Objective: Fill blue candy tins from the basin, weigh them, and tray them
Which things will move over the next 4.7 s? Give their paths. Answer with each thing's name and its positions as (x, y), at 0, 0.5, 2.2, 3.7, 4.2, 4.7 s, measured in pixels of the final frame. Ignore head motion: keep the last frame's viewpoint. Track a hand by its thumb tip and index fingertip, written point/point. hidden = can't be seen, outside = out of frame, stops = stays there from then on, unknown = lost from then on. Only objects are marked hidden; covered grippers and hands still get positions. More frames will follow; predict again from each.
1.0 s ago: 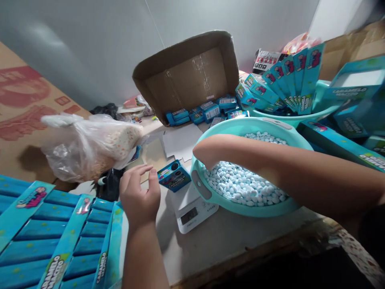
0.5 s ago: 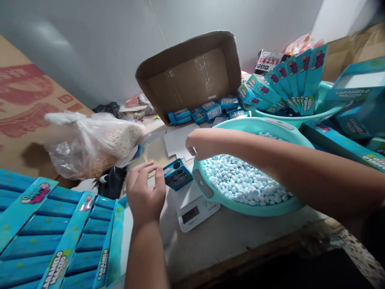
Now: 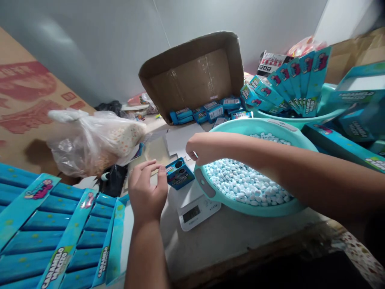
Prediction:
left hand: (163, 167)/(163, 167) (163, 168)/(163, 167) (165, 167)/(166, 168) (164, 167)/(163, 164) (156, 167)/(155, 165) (156, 167)/(156, 165)
right hand: (201, 160)/(197, 162) (202, 159)/(198, 161) (214, 160)/(211, 152) (217, 172)/(211, 172) unknown

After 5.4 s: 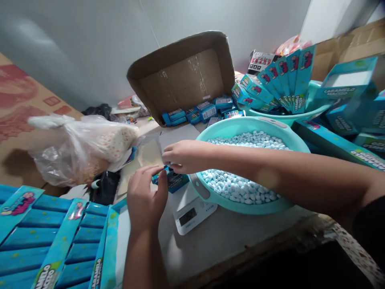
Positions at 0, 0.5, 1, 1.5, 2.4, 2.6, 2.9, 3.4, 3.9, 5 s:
blue candy tin: (175, 179) (175, 179) (175, 179) (175, 179) (175, 179) (175, 179) (175, 179) (175, 179) (170, 177) (170, 163)
left hand: (166, 173)/(165, 169) (165, 173)/(165, 171) (164, 174)/(165, 171) (163, 174)/(164, 174) (150, 172)/(152, 172) (140, 173)/(142, 172) (138, 173)/(140, 173) (140, 173)/(142, 172) (168, 178)/(159, 163) (175, 179)/(189, 170)
right hand: (172, 165)/(170, 168) (172, 166)/(165, 170) (172, 165)/(163, 170) (171, 169)/(162, 172) (206, 157)/(204, 156) unknown

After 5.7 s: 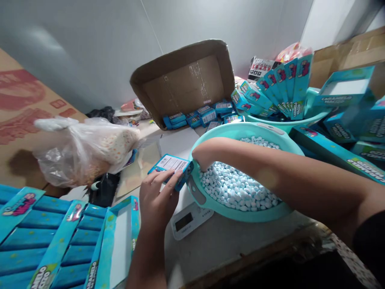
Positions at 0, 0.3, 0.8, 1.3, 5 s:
blue candy tin: (171, 171) (169, 172) (171, 181) (171, 181) (119, 198)
left hand: (174, 182)/(182, 171) (175, 179)/(164, 168) (154, 175)/(153, 166) (128, 174)/(137, 174) (117, 200)/(119, 191)
right hand: (206, 170)/(204, 166) (206, 169)/(204, 165) (207, 170)/(207, 165) (210, 161)/(210, 161) unknown

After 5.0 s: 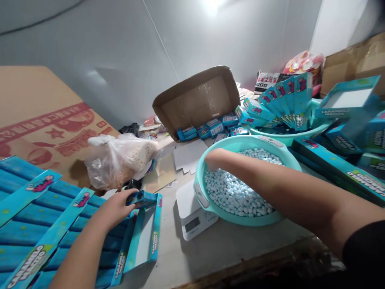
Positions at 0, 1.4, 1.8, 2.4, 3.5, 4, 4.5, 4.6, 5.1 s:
blue candy tin: (141, 200) (145, 198) (147, 187) stops
blue candy tin: hidden hidden hidden (220, 137) (209, 154) (207, 156) (211, 158) (210, 158) (215, 161)
handful of pale blue candies: hidden hidden hidden hidden hidden hidden (228, 162) (228, 159) (219, 132)
left hand: (140, 202)/(141, 194) (156, 203)/(153, 201) unknown

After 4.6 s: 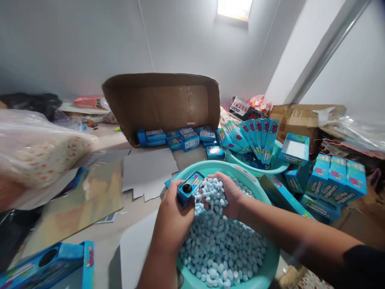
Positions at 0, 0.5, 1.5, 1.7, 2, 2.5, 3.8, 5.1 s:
blue candy tin: (190, 189) (196, 195) (195, 200) (195, 199) (194, 200) (193, 200) (194, 200) (197, 194)
handful of pale blue candies: (213, 195) (213, 165) (211, 176) (210, 176) (208, 177) (206, 179) (204, 182) hidden
left hand: (193, 197)/(189, 184) (194, 201)/(200, 184) (197, 203)/(203, 184) (196, 204)/(203, 184) (201, 202)/(204, 185) (202, 199)/(203, 184) (199, 201)/(202, 183) (202, 197)/(198, 181)
right hand: (209, 177)/(205, 181) (213, 150)/(209, 152) (215, 154)/(215, 163) (215, 154)/(215, 163) (213, 155)/(213, 165) (212, 155)/(208, 166) (214, 149)/(209, 171) (202, 161)/(193, 178)

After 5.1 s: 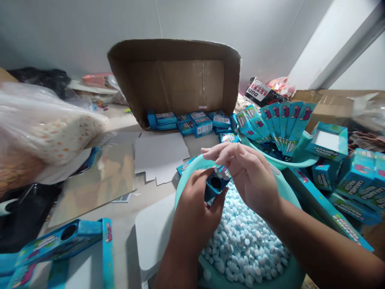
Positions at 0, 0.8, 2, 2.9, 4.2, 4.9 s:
blue candy tin: (217, 184) (210, 179) (194, 173) (204, 179) (209, 177) (211, 177)
left hand: (223, 187)/(218, 169) (212, 185)/(210, 165) (203, 176)/(191, 162) (208, 185)/(199, 165) (215, 181)/(211, 164) (213, 182)/(208, 163)
right hand: (235, 146)/(220, 166) (217, 161)/(224, 175) outside (212, 238)/(190, 212) (225, 186)/(216, 186) (212, 179)/(200, 192)

